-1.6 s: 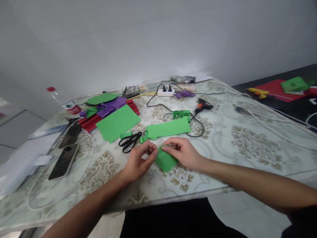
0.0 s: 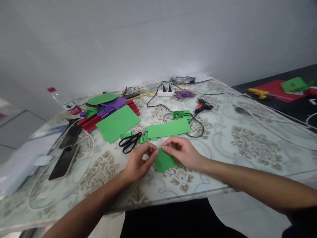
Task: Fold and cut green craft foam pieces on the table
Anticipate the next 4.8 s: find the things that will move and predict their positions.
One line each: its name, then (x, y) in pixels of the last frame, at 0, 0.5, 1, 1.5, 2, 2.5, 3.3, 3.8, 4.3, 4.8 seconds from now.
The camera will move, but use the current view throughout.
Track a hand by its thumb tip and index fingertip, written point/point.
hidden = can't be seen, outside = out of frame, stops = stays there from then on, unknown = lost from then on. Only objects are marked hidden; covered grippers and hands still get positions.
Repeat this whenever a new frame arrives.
small green craft foam piece: (165, 161) (163, 162) (164, 162) (163, 157) (162, 157) (162, 156) (161, 160) (161, 151) (163, 150) (164, 149)
right hand: (162, 147)/(162, 149) (160, 151)/(162, 152) (160, 151)/(163, 153) (162, 146)/(163, 150) (161, 148)/(163, 151) (162, 147)/(163, 149) (161, 149)/(162, 151) (165, 140)/(167, 142) (163, 143)/(166, 148) (165, 140)/(170, 146)

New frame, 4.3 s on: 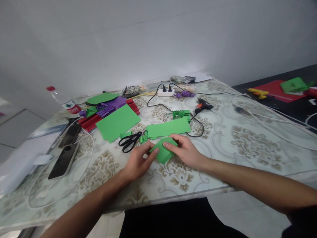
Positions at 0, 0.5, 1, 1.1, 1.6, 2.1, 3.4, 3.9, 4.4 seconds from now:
small green craft foam piece: (162, 150) (164, 149) (161, 151) (161, 156) (163, 156) (162, 159) (158, 152) stops
left hand: (157, 151)/(156, 155) (157, 150)/(155, 156) (155, 147)/(153, 151) (156, 149)/(153, 154) (157, 153)/(152, 159) (157, 152)/(156, 155) (149, 145)/(147, 151) stops
right hand: (163, 143)/(166, 147) (164, 140)/(170, 146) (161, 146)/(167, 148) (161, 150)/(167, 151) (162, 147)/(162, 147) (160, 153)/(161, 145) (163, 145)/(164, 139) (165, 141)/(166, 138) (165, 141)/(167, 137)

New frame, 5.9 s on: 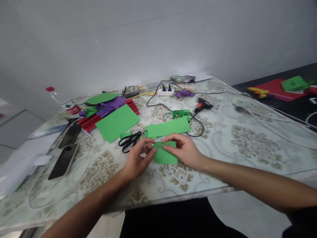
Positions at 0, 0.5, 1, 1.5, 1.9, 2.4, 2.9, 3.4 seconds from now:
left hand: (155, 149)/(155, 144) (156, 150)/(154, 148) (156, 151)/(155, 149) stops
right hand: (163, 147)/(162, 143) (162, 148)/(162, 145) (161, 151)/(161, 147) (160, 153)/(160, 149) (161, 152)/(160, 150) stops

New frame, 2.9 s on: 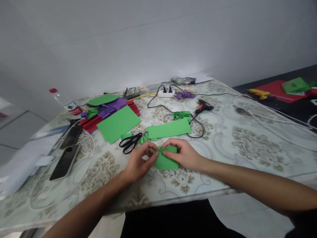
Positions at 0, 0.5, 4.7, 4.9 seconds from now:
small green craft foam piece: (166, 159) (166, 159) (160, 157) (159, 157)

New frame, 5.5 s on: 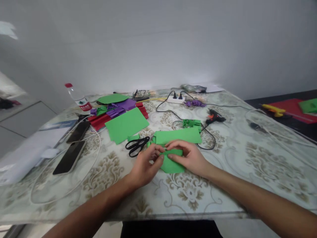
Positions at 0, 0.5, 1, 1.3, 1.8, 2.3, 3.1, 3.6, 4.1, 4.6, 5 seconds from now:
small green craft foam piece: (172, 162) (175, 159) (174, 159) (173, 156) (173, 156) stops
right hand: (168, 156)/(167, 150) (169, 155)/(169, 151) (172, 153)/(169, 151) (177, 152)/(171, 151) (170, 153)/(170, 147) stops

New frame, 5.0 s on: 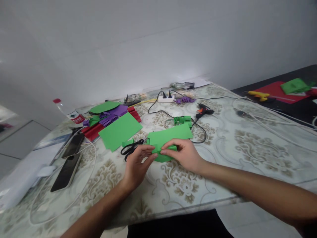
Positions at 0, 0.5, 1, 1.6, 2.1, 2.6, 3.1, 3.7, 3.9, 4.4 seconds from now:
left hand: (156, 155)/(153, 149) (155, 154)/(154, 153) (155, 154)/(150, 149) (156, 154)/(155, 160) (156, 153)/(155, 159) (156, 153)/(155, 158) (156, 154)/(155, 158) (157, 155)/(155, 159) (157, 156)/(156, 159) (154, 152)/(152, 157)
right hand: (161, 152)/(161, 150) (160, 152)/(161, 150) (162, 150)/(163, 140) (161, 150)/(163, 142) (163, 145)/(162, 142) (161, 152)/(162, 144) (160, 154)/(160, 149) (160, 155)/(158, 152) (160, 154)/(159, 152) (162, 146)/(172, 148)

